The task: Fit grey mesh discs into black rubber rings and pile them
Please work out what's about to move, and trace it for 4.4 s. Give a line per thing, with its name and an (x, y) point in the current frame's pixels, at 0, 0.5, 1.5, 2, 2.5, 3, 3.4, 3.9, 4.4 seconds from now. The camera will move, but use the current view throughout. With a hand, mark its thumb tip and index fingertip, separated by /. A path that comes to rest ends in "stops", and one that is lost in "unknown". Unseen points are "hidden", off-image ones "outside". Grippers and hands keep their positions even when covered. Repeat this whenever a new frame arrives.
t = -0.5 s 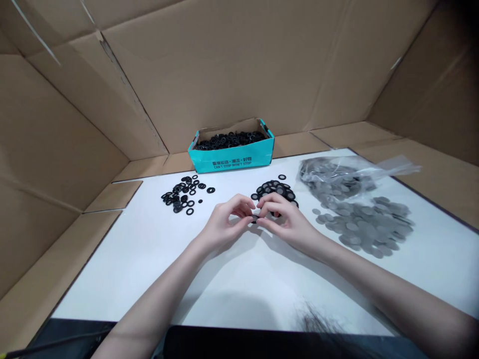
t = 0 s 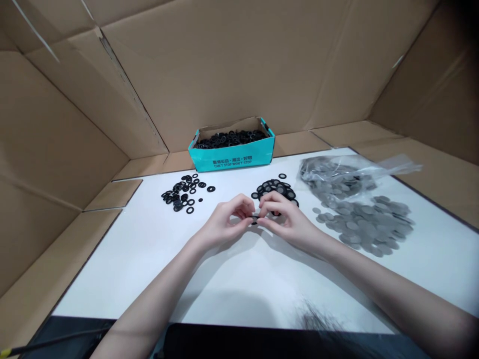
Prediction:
left hand: (252, 220)/(252, 216) (251, 221)/(255, 221) (255, 223)/(253, 218) (254, 222)/(255, 211) (253, 218)/(256, 207) (253, 223)/(255, 218) (253, 222)/(254, 215) (252, 224)/(255, 221) (256, 218)/(252, 213)

